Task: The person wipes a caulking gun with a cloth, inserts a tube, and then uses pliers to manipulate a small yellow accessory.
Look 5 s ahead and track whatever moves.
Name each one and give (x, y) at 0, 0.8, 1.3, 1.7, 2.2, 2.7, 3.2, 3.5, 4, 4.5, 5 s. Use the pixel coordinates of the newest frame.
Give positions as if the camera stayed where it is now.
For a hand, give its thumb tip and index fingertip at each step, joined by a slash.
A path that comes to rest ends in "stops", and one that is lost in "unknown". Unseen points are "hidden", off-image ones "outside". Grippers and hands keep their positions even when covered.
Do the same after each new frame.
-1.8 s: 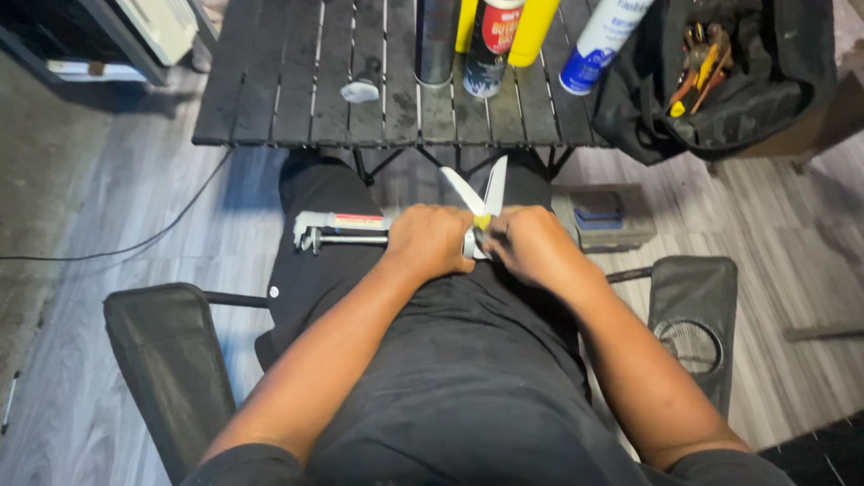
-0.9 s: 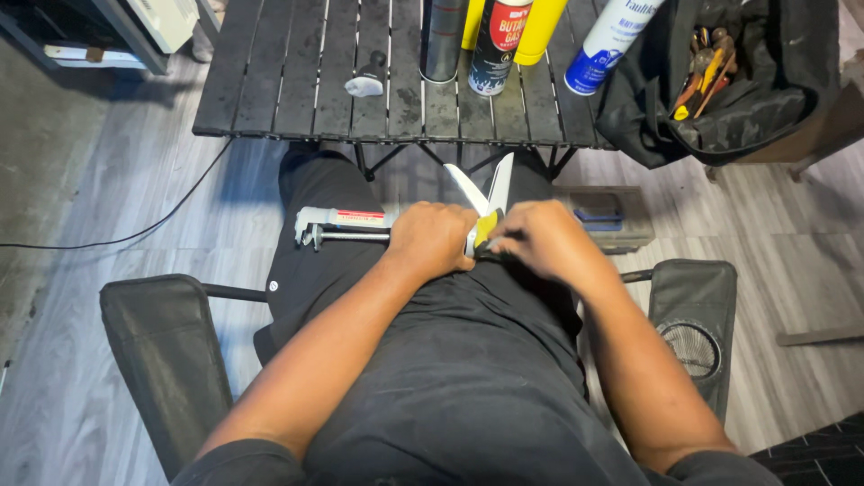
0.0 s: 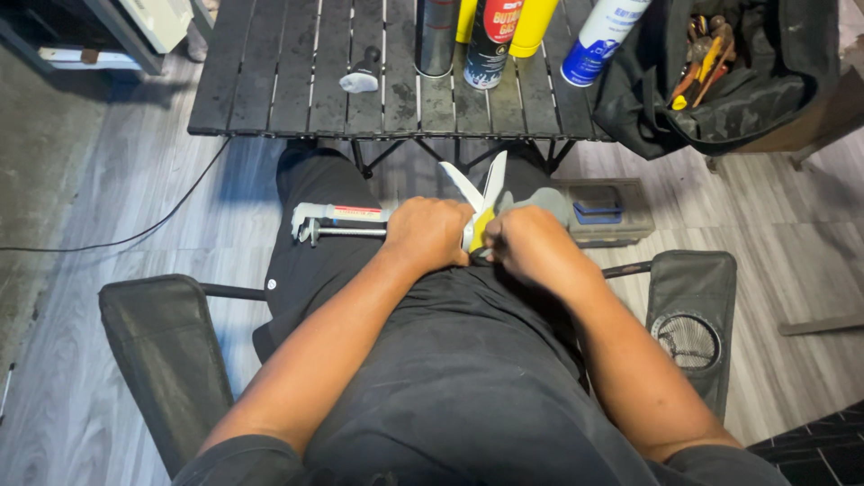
gray caulking gun: (409, 223) (410, 225) (412, 229) (431, 212) (471, 234) (469, 237) (474, 245) (474, 242) (472, 235) (457, 191) (460, 198)
yellow and gray cloth: (483, 231) (485, 224) (506, 137) (565, 165) (522, 176) (524, 205) (538, 210) (539, 220) (523, 218) (494, 219) (499, 195)
left hand: (464, 261)/(461, 226) (465, 261)/(462, 225) (469, 259)/(463, 224) (489, 250)/(491, 204) (487, 257)/(481, 210) (488, 269)/(480, 217) (488, 266)/(489, 224) (494, 286)/(493, 224) (497, 265)/(485, 216) (440, 215)/(440, 152) (437, 227)/(450, 164)
right hand: (497, 242)/(492, 247) (483, 234)/(489, 230) (510, 142)/(523, 140) (595, 139)/(584, 138) (490, 200)/(531, 137) (511, 204)/(511, 148) (563, 152)/(526, 160) (546, 195)/(535, 164) (512, 207)/(516, 165) (504, 243)/(492, 216) (496, 217)/(490, 198)

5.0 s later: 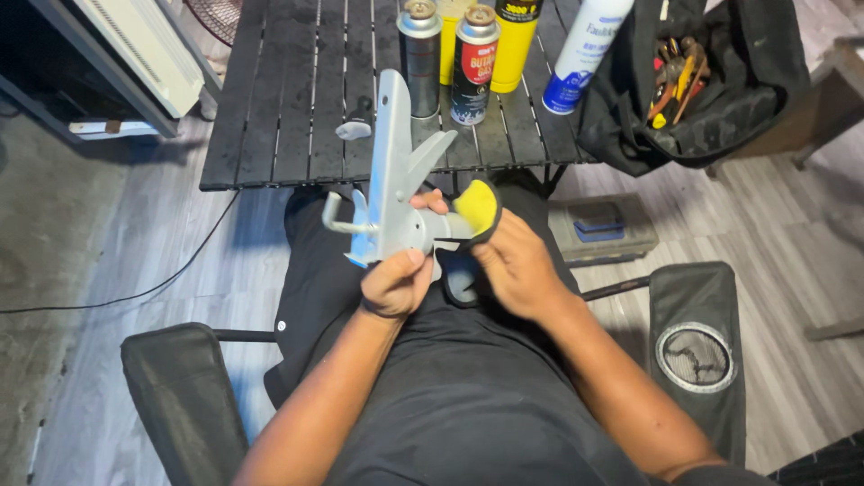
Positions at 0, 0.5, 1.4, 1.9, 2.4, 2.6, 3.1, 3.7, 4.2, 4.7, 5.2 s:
gray caulking gun: (435, 228) (455, 192) (382, 199) (384, 209) (395, 230) (401, 234) (410, 241) (447, 256) (448, 276) (456, 276) (448, 277)
yellow and gray cloth: (474, 223) (503, 277) (482, 291) (506, 274) (493, 282) (499, 273) (506, 278) (553, 245) (489, 281) (507, 279) (469, 268)
left hand: (415, 256)/(424, 198) (394, 154)/(426, 131) (360, 164)/(384, 148) (353, 173)/(372, 167) (374, 194)/(391, 204) (379, 199)/(393, 208) (420, 220)/(430, 225) (512, 265)/(500, 180) (485, 285)/(475, 261) (485, 288)/(468, 271) (479, 282)/(474, 257)
right hand: (473, 243)/(466, 226) (489, 278)/(478, 225) (514, 306)/(501, 293) (511, 305)/(493, 281) (508, 276)/(500, 257) (511, 257)/(503, 235) (514, 246)/(498, 228) (590, 237)/(541, 211) (475, 287)/(470, 264) (499, 238)/(513, 252) (470, 265)/(471, 251)

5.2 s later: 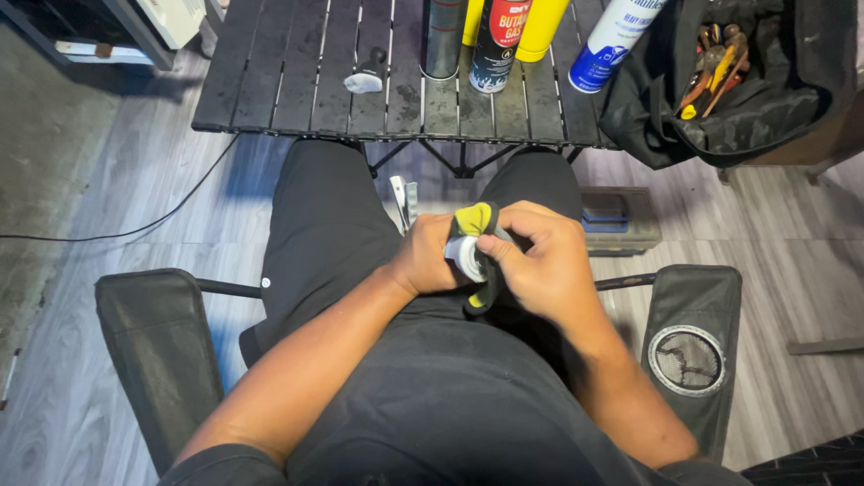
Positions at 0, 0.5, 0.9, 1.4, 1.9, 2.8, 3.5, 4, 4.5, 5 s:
gray caulking gun: (455, 250) (462, 245) (407, 223) (440, 215) (484, 232) (479, 242) (474, 245) (471, 250) (474, 253) (478, 259)
yellow and gray cloth: (481, 243) (511, 240) (438, 242) (547, 241) (530, 235) (517, 251) (505, 254) (497, 260) (502, 269) (506, 268)
left hand: (487, 258)/(484, 231) (492, 258)/(479, 236) (479, 272)/(467, 227) (471, 238)/(455, 181) (503, 268)/(507, 180) (526, 288)/(496, 190) (513, 283)/(489, 203) (509, 284)/(490, 225) (515, 289)/(499, 228) (512, 286)/(500, 227)
right hand: (482, 239)/(485, 225) (516, 207)/(512, 198) (480, 278)/(441, 244) (590, 199)/(572, 189) (516, 277)/(516, 243) (509, 273)/(504, 256) (511, 277)/(510, 273) (506, 272)/(505, 210) (528, 238)/(512, 224) (505, 268)/(504, 228)

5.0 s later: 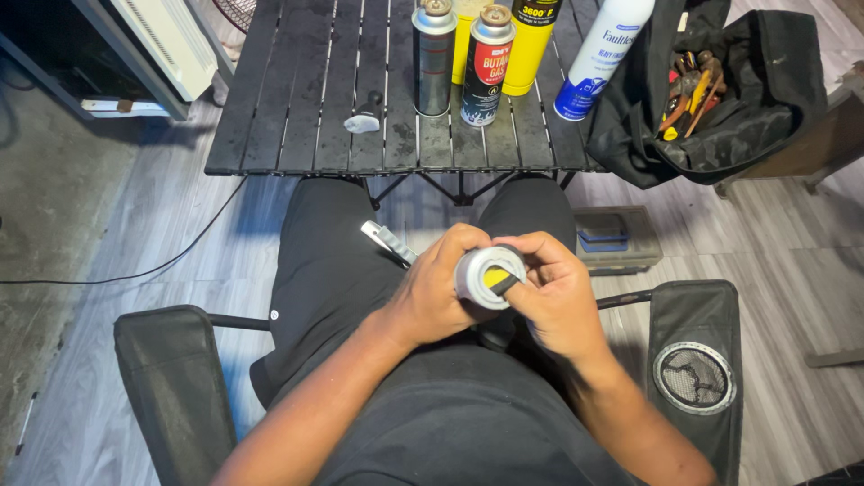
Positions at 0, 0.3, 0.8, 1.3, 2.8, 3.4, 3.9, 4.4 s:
gray caulking gun: (470, 274) (477, 275) (460, 265) (458, 266) (448, 265) (442, 263) (420, 241) (445, 240)
yellow and gray cloth: (497, 282) (505, 279) (496, 280) (508, 275) (537, 255) (477, 264) (476, 270) (512, 251)
left hand: (503, 299)/(488, 244) (484, 303)/(488, 242) (495, 299)/(467, 229) (495, 302)/(468, 226) (442, 296)/(471, 230) (445, 283)/(467, 202) (468, 307)/(469, 201) (442, 267)/(456, 191)
right hand: (496, 282)/(493, 245) (510, 271)/(507, 249) (505, 284)/(499, 255) (527, 250)/(512, 253) (540, 224)/(559, 203) (469, 211)/(476, 194) (459, 273)/(455, 236) (550, 187)/(524, 183)

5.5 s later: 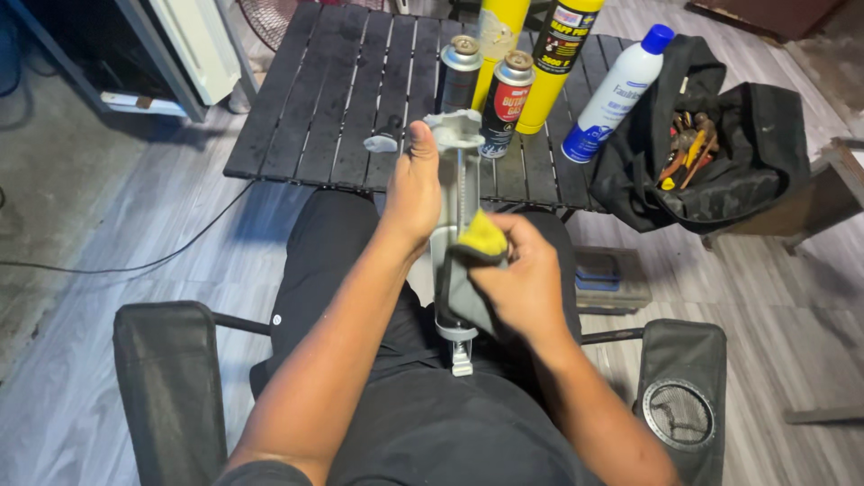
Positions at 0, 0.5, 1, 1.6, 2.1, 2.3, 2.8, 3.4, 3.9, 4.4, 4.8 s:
gray caulking gun: (456, 229) (461, 237) (462, 225) (482, 266) (475, 231) (463, 226) (496, 210) (479, 231) (478, 234) (499, 230) (470, 246)
yellow and gray cloth: (478, 263) (491, 209) (480, 276) (472, 189) (483, 218) (467, 220) (486, 286) (444, 235) (443, 183) (484, 223) (478, 120)
left hand: (420, 125)/(470, 143) (435, 127)/(502, 147) (447, 156)/(465, 149) (441, 225)/(476, 154) (468, 182)/(452, 151) (461, 166)/(431, 128) (505, 231)/(497, 171) (425, 156)/(434, 158) (443, 163)/(448, 140) (496, 266)/(504, 253) (485, 145)/(490, 143)
right hand: (476, 257)/(481, 210) (487, 174)/(498, 164) (471, 275)/(476, 261) (491, 226)/(535, 131) (487, 212)/(514, 164) (480, 249)/(523, 198) (510, 223)/(518, 201) (531, 216)/(466, 208) (486, 231)/(459, 232) (526, 225)/(509, 220) (479, 230)/(481, 201)

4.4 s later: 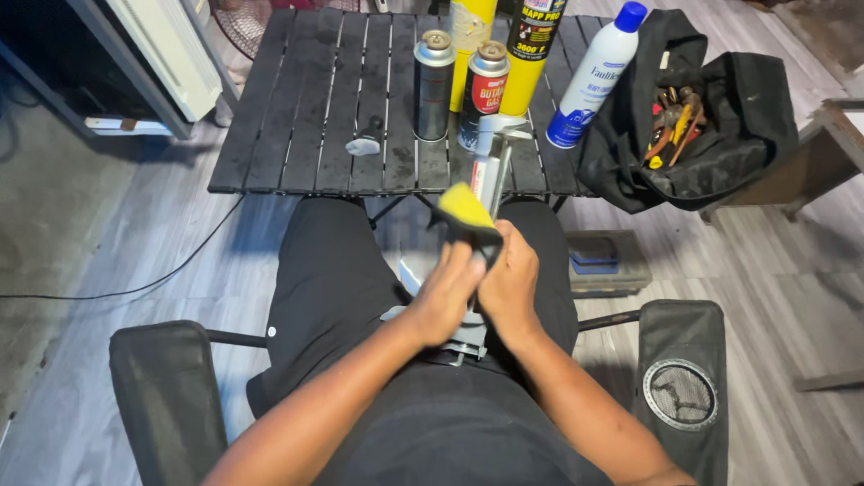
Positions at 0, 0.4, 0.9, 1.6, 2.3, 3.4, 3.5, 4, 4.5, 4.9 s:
gray caulking gun: (479, 229) (452, 248) (460, 242) (472, 235) (466, 242) (473, 238) (479, 237) (472, 237) (465, 240) (445, 240)
yellow and gray cloth: (466, 223) (450, 121) (445, 242) (407, 188) (464, 252) (469, 234) (468, 262) (443, 178) (433, 251) (408, 266)
left hand: (480, 265)/(489, 251) (458, 146)/(465, 143) (459, 292)/(453, 277) (394, 175)/(415, 153) (457, 297)/(475, 270) (434, 273)/(468, 265) (435, 292)/(470, 291) (467, 192)/(473, 181) (462, 284)/(472, 258) (434, 247)/(433, 243)
right hand: (505, 222)/(489, 218) (459, 231)/(460, 201) (443, 244)/(452, 203) (460, 223)/(440, 212) (479, 221)/(466, 219) (474, 236)/(467, 217) (472, 238)/(470, 220) (469, 235)/(465, 215) (463, 235)/(461, 218) (465, 227)/(448, 225)

